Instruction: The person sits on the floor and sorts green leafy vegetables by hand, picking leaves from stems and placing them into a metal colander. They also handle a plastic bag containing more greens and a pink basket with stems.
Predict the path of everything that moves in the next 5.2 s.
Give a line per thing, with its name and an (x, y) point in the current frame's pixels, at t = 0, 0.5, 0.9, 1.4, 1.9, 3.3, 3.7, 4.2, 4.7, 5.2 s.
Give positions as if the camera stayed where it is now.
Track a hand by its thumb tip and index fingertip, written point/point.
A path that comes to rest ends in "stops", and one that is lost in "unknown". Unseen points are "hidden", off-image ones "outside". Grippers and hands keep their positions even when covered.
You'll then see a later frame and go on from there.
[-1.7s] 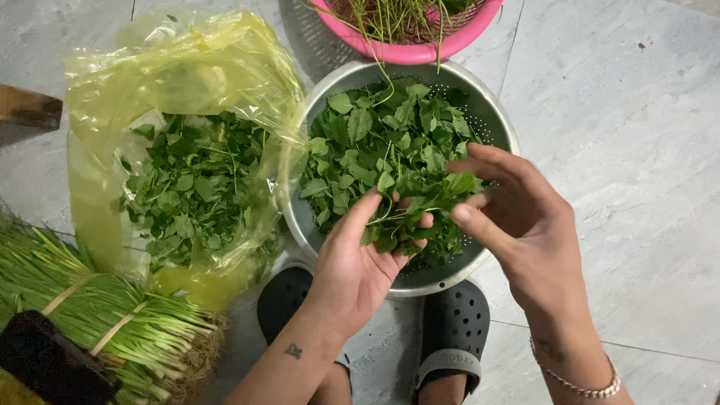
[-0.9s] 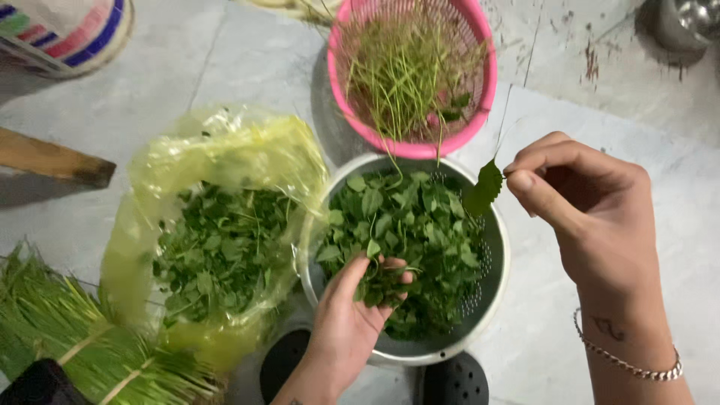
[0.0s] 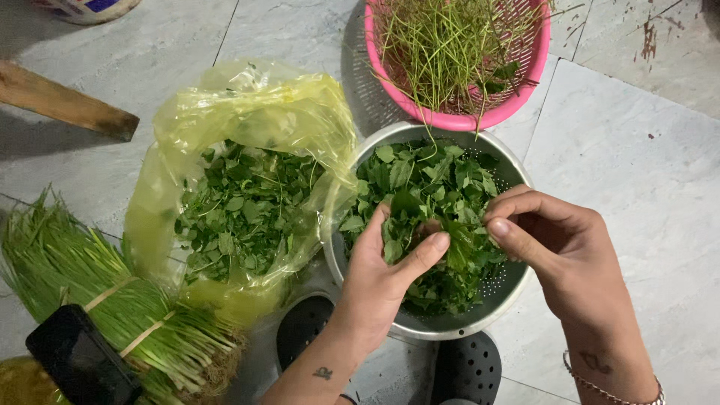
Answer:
handful of leafy greens: (419, 234) (417, 230) (418, 230) (417, 231) (414, 233) (438, 276) (436, 276) (440, 284) hidden hidden
left hand: (443, 239)/(428, 203) (436, 237)/(381, 200) (437, 234)/(408, 195) (436, 237)/(383, 202) (430, 235)/(374, 207) (400, 254)/(434, 264) (397, 250)/(442, 245) (403, 253)/(456, 250) (441, 276)/(439, 264) (441, 273)/(447, 261)
right hand: (492, 225)/(487, 225) (476, 217)/(477, 213) (469, 234)/(467, 226) (495, 209)/(495, 215) (551, 50)/outside (443, 275)/(451, 265) (459, 272)/(460, 263) (473, 262)/(470, 254) (475, 274)/(477, 263) (459, 282)/(457, 278)

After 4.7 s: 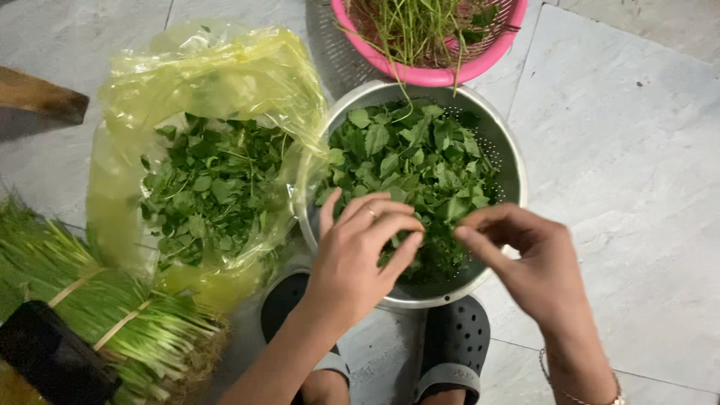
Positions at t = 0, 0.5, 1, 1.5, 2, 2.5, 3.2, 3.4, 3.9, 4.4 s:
yellow plastic bag of greens: (205, 163) (205, 163) (205, 163) (205, 163) (205, 163) (205, 163) (208, 173) (210, 172) (185, 179) (200, 189)
left hand: (420, 243)/(418, 231) (420, 240)/(425, 227) (424, 247)/(424, 234) (403, 239)/(408, 201) (311, 239)/(323, 222) (245, 309)/(195, 266) (229, 308)/(211, 258) (220, 299)/(226, 282) (214, 281)/(215, 263) (240, 311)/(223, 275)
right hand: (457, 239)/(458, 228) (441, 249)/(439, 244) (439, 252)/(435, 248) (502, 70)/(511, 67) outside unknown

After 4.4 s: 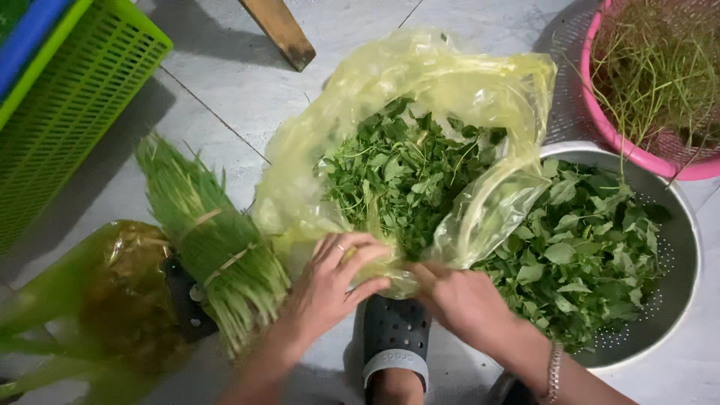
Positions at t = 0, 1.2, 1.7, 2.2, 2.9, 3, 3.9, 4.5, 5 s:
yellow plastic bag of greens: (405, 166) (405, 156) (438, 125) (416, 77) (401, 89) (403, 88) (390, 87) (392, 102) (419, 89)
small leaf scrap: hidden hidden (397, 238) (397, 238) (398, 236) (396, 237) (590, 272) hidden hidden
left hand: (387, 283)/(385, 246) (345, 241)/(359, 214) (384, 113)/(372, 91) (351, 4)/outside (348, 23)/outside (349, 22)/outside (326, 40)/(331, 25) (339, 45)/(335, 1) (363, 29)/outside
right hand: (415, 297)/(404, 258) (459, 276)/(445, 242) (446, 280)/(440, 257) (407, 262)/(422, 247) (385, 230)/(389, 224) (388, 230)/(388, 226) (577, 275)/(584, 264) (412, 268)/(425, 264) (362, 202)/(367, 202)

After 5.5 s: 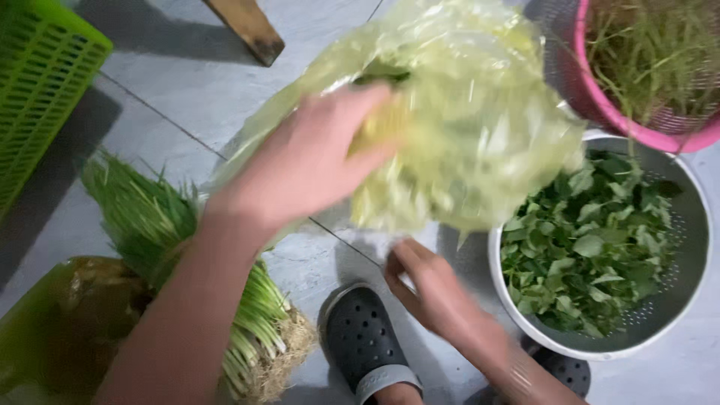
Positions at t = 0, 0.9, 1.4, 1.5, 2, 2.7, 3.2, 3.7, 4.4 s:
yellow plastic bag of greens: (433, 124) (397, 180) stops
handful of leafy greens: hidden hidden (405, 187) (401, 193) (393, 199) (473, 208) (499, 237) (524, 241) (682, 264)
left hand: (392, 153)/(398, 110) (424, 235)/(470, 191) (418, 193)/(411, 177) (423, 192)/(399, 176) (397, 189)/(358, 171) (478, 216)/(457, 194) (516, 214)/(468, 200) (507, 204)/(541, 213) (666, 221)/(682, 232)
right hand: (391, 271)/(395, 273) (629, 308)/(636, 330) (550, 346)/(538, 341) (544, 347)/(529, 341) (549, 340)/(530, 332) (551, 299)/(531, 277) (508, 271)/(502, 235) (549, 280)/(547, 253) outside/(693, 308)

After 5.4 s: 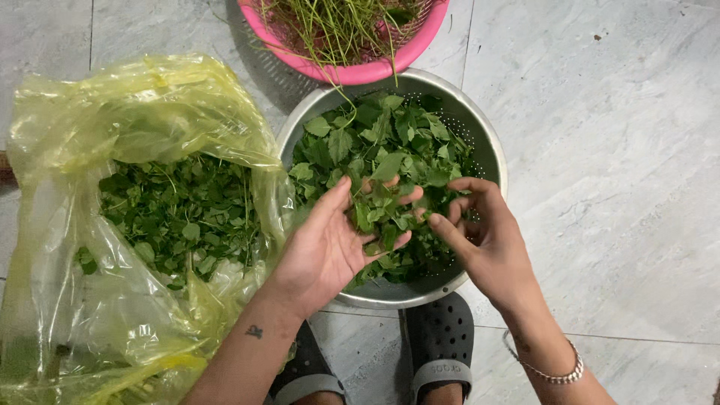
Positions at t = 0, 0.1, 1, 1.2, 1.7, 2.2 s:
handful of leafy greens: (385, 205) (384, 205) (356, 227) hidden hidden hidden
left hand: (348, 181)/(397, 176) (346, 180)/(395, 174) (321, 190)/(374, 173) (313, 194)/(369, 177) (324, 202)/(369, 183) (361, 225)/(371, 221)
right hand: (438, 218)/(447, 191) (443, 211)/(445, 187) (403, 291)/(395, 247) (437, 252)/(437, 246) (447, 202)/(451, 203) (398, 191)/(403, 181)

